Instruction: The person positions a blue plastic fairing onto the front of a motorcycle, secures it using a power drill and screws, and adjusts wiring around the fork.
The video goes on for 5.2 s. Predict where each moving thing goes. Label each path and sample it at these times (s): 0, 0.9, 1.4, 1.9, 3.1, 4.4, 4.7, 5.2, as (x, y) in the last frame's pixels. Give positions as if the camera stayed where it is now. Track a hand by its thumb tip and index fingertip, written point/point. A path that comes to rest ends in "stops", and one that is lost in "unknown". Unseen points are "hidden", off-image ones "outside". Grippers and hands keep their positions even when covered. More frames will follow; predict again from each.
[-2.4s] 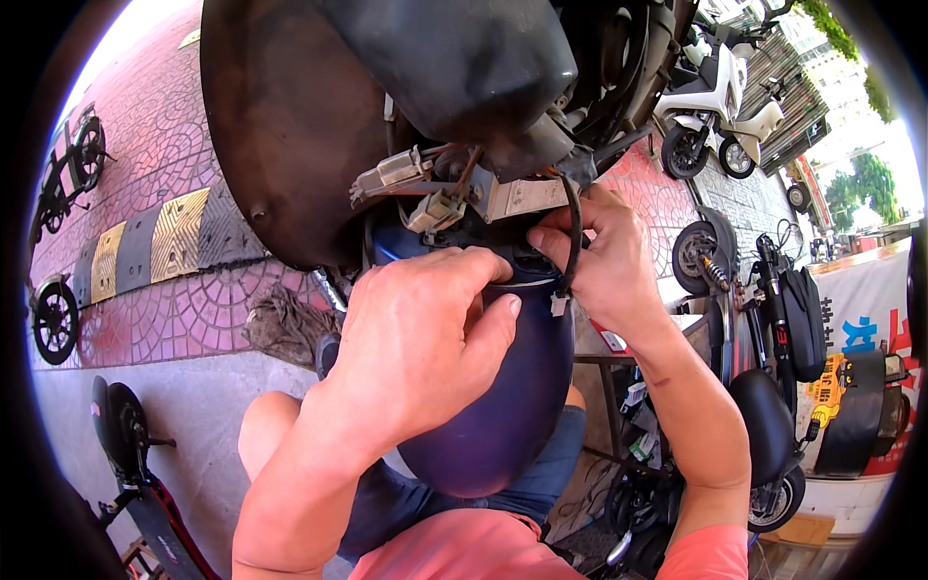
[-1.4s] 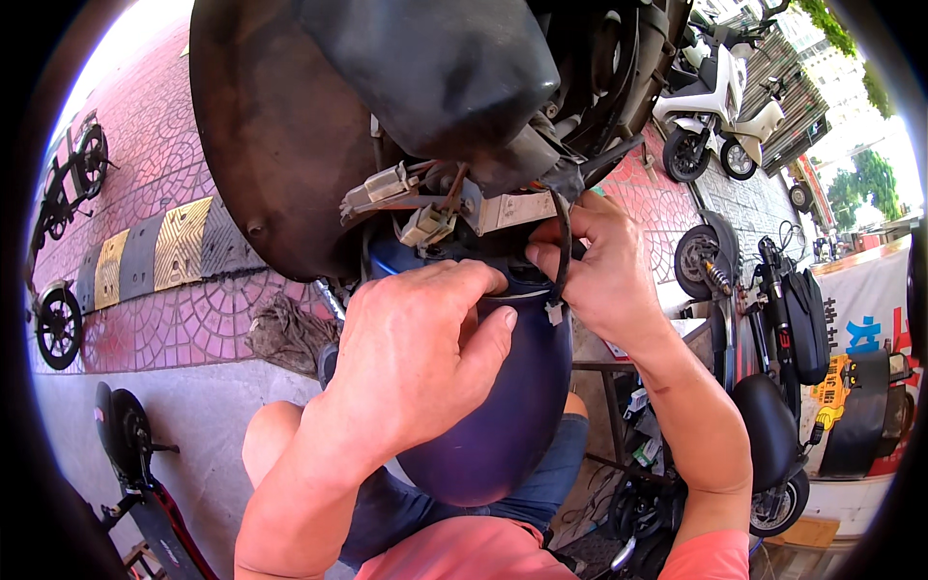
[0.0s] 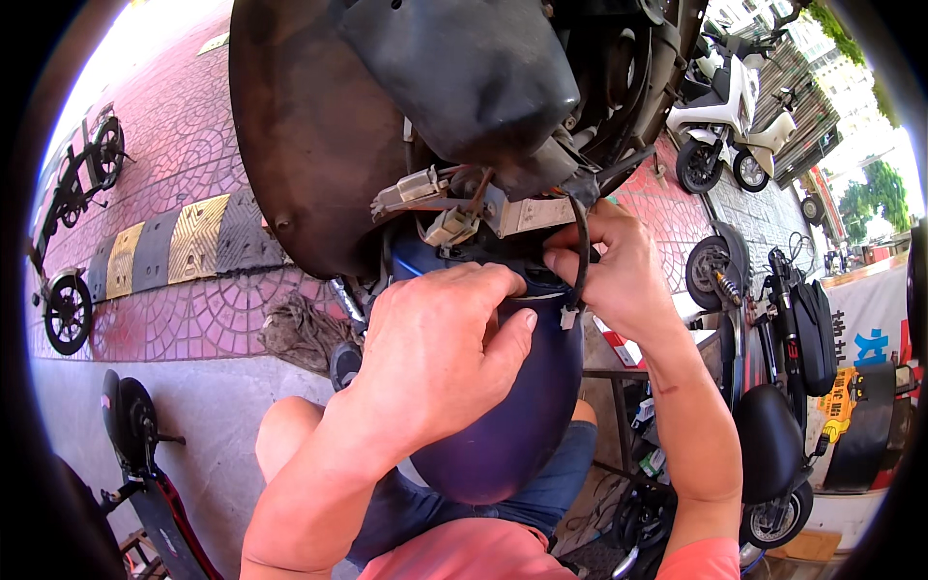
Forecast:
left hand: (518, 318)/(508, 291) (515, 318)/(505, 290) (514, 315)/(506, 287) (503, 310)/(494, 286) (507, 325)/(506, 289) (523, 342)/(526, 284) (535, 336)/(537, 286) (523, 328)/(508, 291)
right hand: (551, 258)/(559, 246) (552, 254)/(557, 241) (548, 252)/(556, 241) (550, 252)/(551, 244) (542, 267)/(572, 250) (540, 262)/(576, 251) (543, 265)/(574, 251) (532, 278)/(565, 262)

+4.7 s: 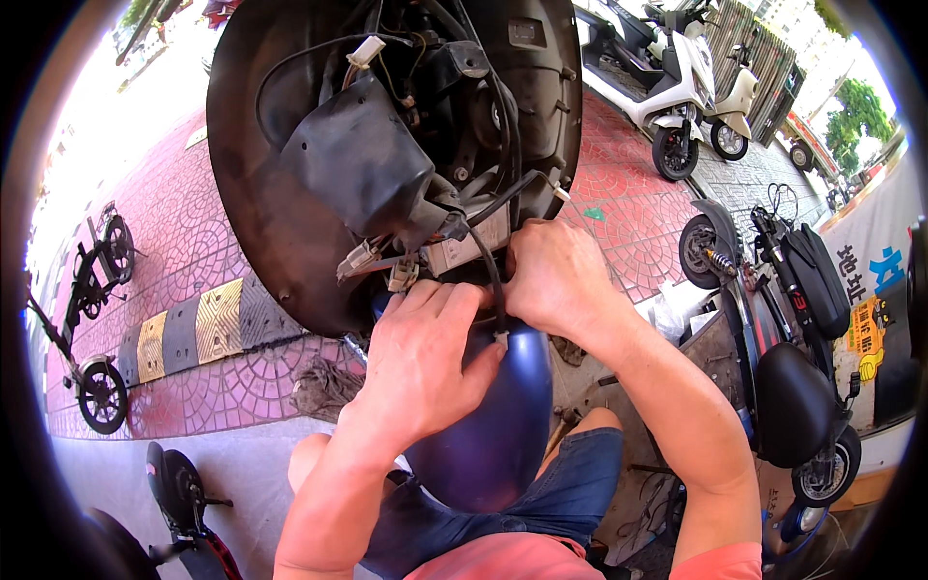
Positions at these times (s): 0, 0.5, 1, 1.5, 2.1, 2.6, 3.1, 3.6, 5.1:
left hand: (494, 347)/(482, 305) (483, 342)/(462, 314) (478, 363)/(469, 333) (495, 403)/(497, 368) (416, 371)/(378, 327) (374, 433)/(406, 431) unknown
right hand: (499, 288)/(527, 269) (492, 301)/(521, 280) (499, 293)/(525, 277) (505, 299)/(528, 291) (514, 291)/(520, 278) (516, 286)/(520, 276) (513, 278)/(525, 267) (511, 273)/(526, 261) (525, 263)/(516, 250)

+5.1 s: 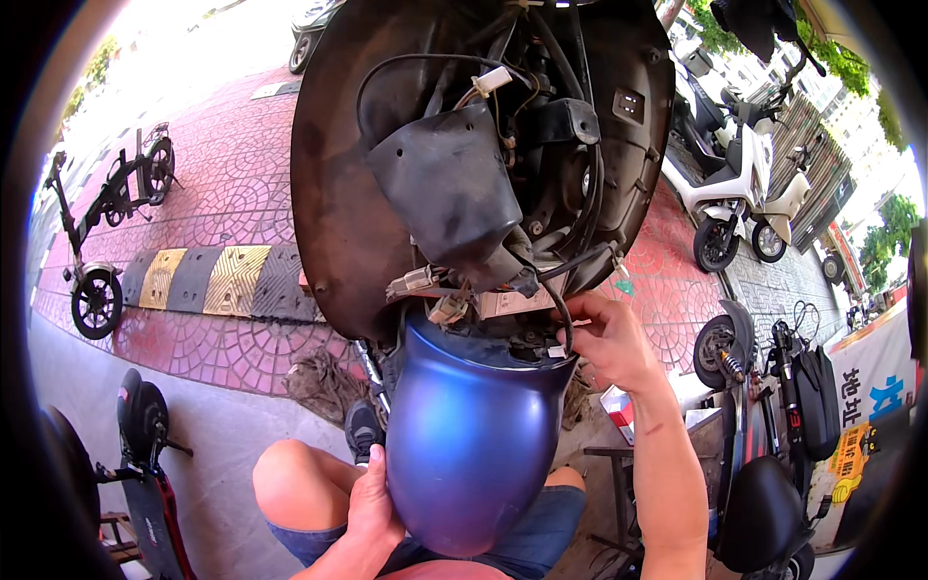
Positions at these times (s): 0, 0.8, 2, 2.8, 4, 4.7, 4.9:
blue plastic fairing: (473, 438) (477, 434) (481, 435) (477, 438) (469, 432) (446, 410) (441, 410)
left hand: (372, 447)/(409, 445) (377, 446)/(414, 447) (385, 448)/(422, 441) (380, 446)/(417, 439) (374, 445)/(409, 437) (352, 427)/(393, 418) (344, 427)/(382, 418)
right hand: (559, 332)/(553, 316) (583, 307)/(557, 314) (569, 326)/(570, 307) (511, 377)/(526, 326) (572, 332)/(556, 319) (537, 335)/(523, 320) (534, 346)/(522, 323)

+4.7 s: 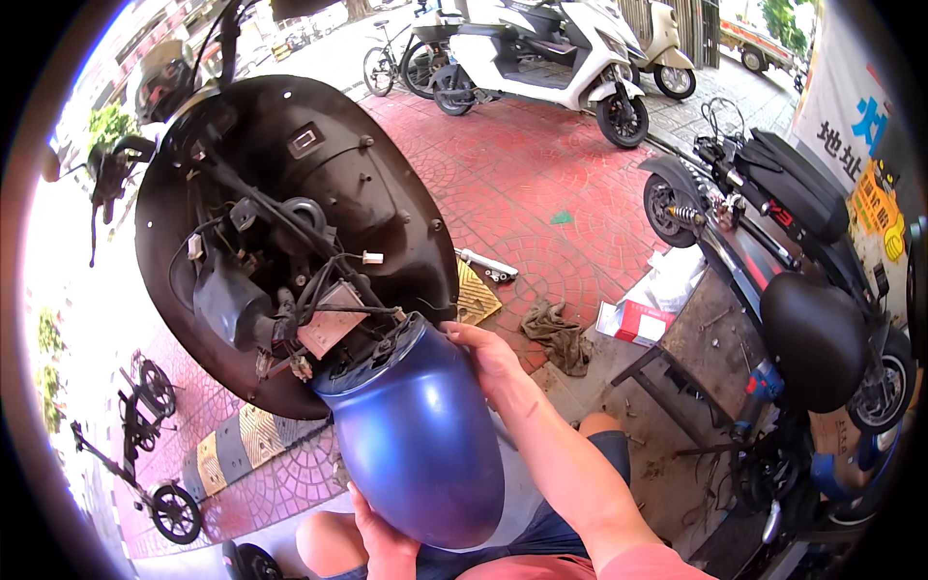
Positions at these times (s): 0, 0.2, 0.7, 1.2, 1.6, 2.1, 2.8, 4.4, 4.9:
blue plastic fairing: (413, 432) (408, 435) (396, 441) (394, 440) (393, 442) (407, 434) (425, 438) (437, 437) (428, 435)
left hand: (349, 482)/(382, 460) (342, 485)/(375, 464) (330, 486)/(368, 467) (334, 483)/(365, 463) (328, 484)/(364, 466) (344, 481)/(377, 460) (361, 484)/(395, 463) (376, 482)/(409, 466) (364, 479)/(396, 460)
right hand: (449, 329)/(438, 323) (455, 338)/(439, 326) (453, 352)/(446, 345) (447, 339)/(441, 327) (438, 347)/(434, 332) (454, 345)/(439, 334) (423, 315)/(416, 316) (403, 330)/(411, 332) (420, 345)/(422, 318)

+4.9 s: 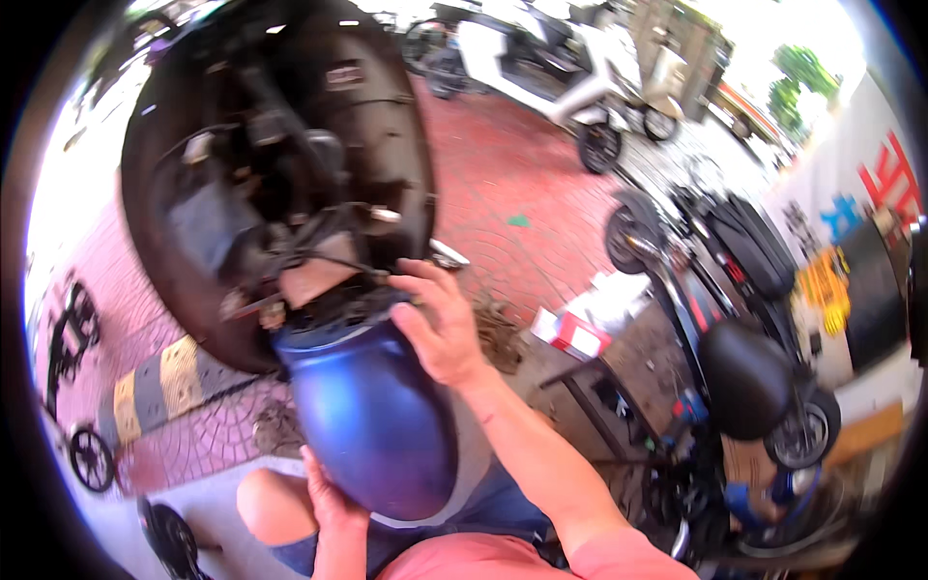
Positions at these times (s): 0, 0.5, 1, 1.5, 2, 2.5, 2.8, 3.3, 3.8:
blue plastic fairing: (371, 406) (369, 398) (398, 404) (373, 400) stops
small metal screw: hidden hidden hidden (525, 368) (385, 408) (319, 398) (315, 378) hidden hidden
left hand: (305, 445)/(337, 429) (300, 442)/(334, 427) (318, 441)/(345, 435) (330, 438)/(320, 419) (383, 415)/(380, 408) (325, 403)/(310, 391) (325, 382)/(309, 366) (307, 361)/(295, 345) (302, 355)/(290, 334)
right hand: (399, 312)/(403, 286) (646, 378)/(652, 372) (675, 356)/(675, 351) (519, 370)/(526, 358) (380, 419)/(381, 405) (567, 377)/(587, 342) (605, 394)/(622, 373) (595, 395)/(615, 373) (592, 394)/(613, 373)

